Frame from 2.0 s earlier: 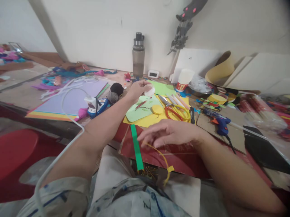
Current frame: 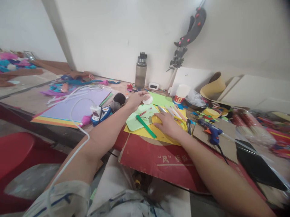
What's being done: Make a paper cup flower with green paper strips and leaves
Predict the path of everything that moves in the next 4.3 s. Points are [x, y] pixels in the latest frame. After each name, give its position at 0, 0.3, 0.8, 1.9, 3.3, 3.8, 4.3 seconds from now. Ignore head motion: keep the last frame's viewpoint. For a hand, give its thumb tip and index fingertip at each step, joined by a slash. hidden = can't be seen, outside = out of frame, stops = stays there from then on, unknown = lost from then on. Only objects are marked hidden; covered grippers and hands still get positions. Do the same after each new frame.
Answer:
white paper cup base: [148, 99] [152, 103] [157, 107] [162, 103] [160, 101] [163, 101] [163, 101]
round yellow cap: [156, 119] [160, 110] [162, 107] [167, 103] stops
left hand: [151, 97]/[149, 95] [155, 100]/[153, 98] [162, 105]/[161, 103] [162, 105]/[165, 99] [163, 107]/[166, 97] [165, 108]/[167, 101] [164, 106]/[166, 101]
right hand: [155, 122]/[154, 114] [158, 114]/[159, 106] [159, 110]/[162, 103] [164, 107]/[167, 99] [162, 108]/[166, 99] [168, 106]/[169, 101] [167, 105]/[167, 103]

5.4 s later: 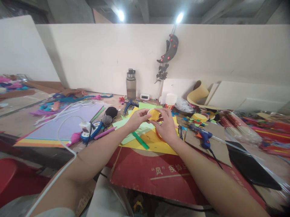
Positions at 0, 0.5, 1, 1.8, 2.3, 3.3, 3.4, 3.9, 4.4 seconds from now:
round yellow cap: [154, 115] [153, 114] [152, 115] [149, 114] [145, 111] [151, 114] [151, 113] [152, 115] [155, 114]
left hand: [152, 114]/[154, 112] [151, 110]/[153, 112] [151, 112]/[152, 113] [147, 112]/[152, 113] [142, 110]/[150, 109] [152, 120]/[154, 108] [152, 120]/[154, 108] [151, 122]/[155, 108] [148, 112]/[152, 107]
right hand: [151, 120]/[154, 109] [150, 119]/[153, 110] [149, 121]/[154, 111] [154, 117]/[157, 109] [154, 118]/[156, 112] [158, 116]/[158, 118] [158, 116]/[159, 116] [151, 120]/[153, 107] [152, 120]/[155, 109]

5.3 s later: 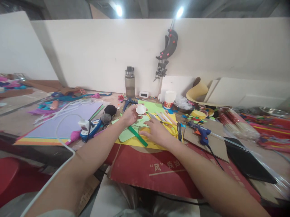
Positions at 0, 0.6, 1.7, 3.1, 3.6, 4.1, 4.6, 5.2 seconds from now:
white paper cup base: [141, 110] [131, 103] [128, 102] [128, 102] [128, 102] [125, 101] [121, 100] [115, 97]
bunch of pastel markers: [165, 118] [165, 118] [164, 117] [167, 112] [169, 112] [171, 112] [174, 112] [174, 112]
left hand: [138, 106]/[144, 104] [129, 99]/[135, 97] [129, 98]/[131, 98] [130, 99]/[130, 99] [130, 100]/[130, 99] [127, 98]/[127, 98] [122, 96]/[122, 96] [115, 95]/[115, 95]
right hand: [140, 131]/[143, 125] [166, 111]/[165, 112] [167, 121]/[168, 118] [171, 117]/[171, 115] [177, 116]/[178, 111] [174, 112]/[175, 110] [157, 113]/[157, 113] [145, 114]/[144, 114]

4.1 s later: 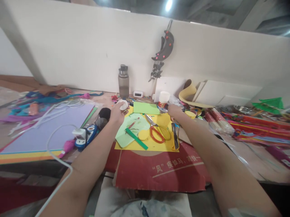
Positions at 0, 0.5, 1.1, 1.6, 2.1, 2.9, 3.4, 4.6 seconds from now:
white paper cup base: [123, 105] [118, 103] [111, 101] [124, 107] [132, 116] [130, 113] [129, 120] hidden
pale green paper sheet: [132, 130] [132, 130] [132, 130] [132, 130] [132, 130] [133, 138] stops
red pencil: [131, 125] [131, 125] [131, 125] [131, 125] [131, 125] [137, 135] [159, 122] hidden
left hand: [124, 102]/[124, 101] [119, 100]/[119, 99] [112, 98]/[111, 99] [126, 104]/[125, 105] [134, 116]/[131, 118] [133, 112]/[131, 111] [131, 115]/[130, 114] [133, 125]/[131, 124]
right hand: [169, 112]/[169, 110] [153, 114]/[152, 113] [142, 117]/[142, 117] [144, 137]/[141, 131] [152, 130]/[154, 124] [144, 131]/[137, 128] [160, 122]/[158, 123] [153, 125]/[151, 124]

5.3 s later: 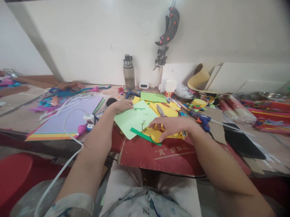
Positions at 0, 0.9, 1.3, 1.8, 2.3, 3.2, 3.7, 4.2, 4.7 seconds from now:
round yellow cap: [156, 136] [164, 121] [167, 115] [163, 115] [165, 105] [142, 124] stops
pale green paper sheet: [135, 119] [163, 130] [144, 99] [144, 105] [143, 120] [143, 121] [140, 124] stops
yellow paper piece: hidden hidden hidden hidden [164, 105] [164, 105] [164, 105] [161, 107] [160, 109]
left hand: [134, 109]/[133, 108] [149, 112]/[147, 111] [130, 89]/[131, 89] [135, 95]/[134, 95] [137, 110]/[138, 111] [140, 108]/[140, 105] [139, 110]/[138, 108] [143, 110]/[142, 108] [144, 112]/[143, 110]

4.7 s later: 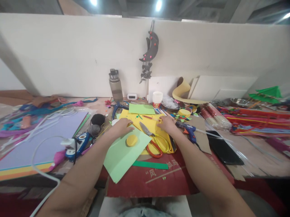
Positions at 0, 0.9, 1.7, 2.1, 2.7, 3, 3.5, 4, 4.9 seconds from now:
yellow paper piece: [150, 122] [154, 114] [139, 117] [144, 123] [142, 124] [140, 125] [144, 123] [144, 126] [145, 126]
left hand: [133, 128]/[133, 124] [133, 131]/[133, 124] [133, 115]/[129, 117] [129, 122]/[126, 116] [129, 125]/[126, 118] [131, 125]/[129, 118] [134, 125]/[133, 119] [137, 126]/[145, 121] [137, 125]/[144, 122]
right hand: [158, 124]/[160, 119] [169, 109]/[167, 107] [155, 116]/[154, 117] [161, 121]/[165, 117] unknown

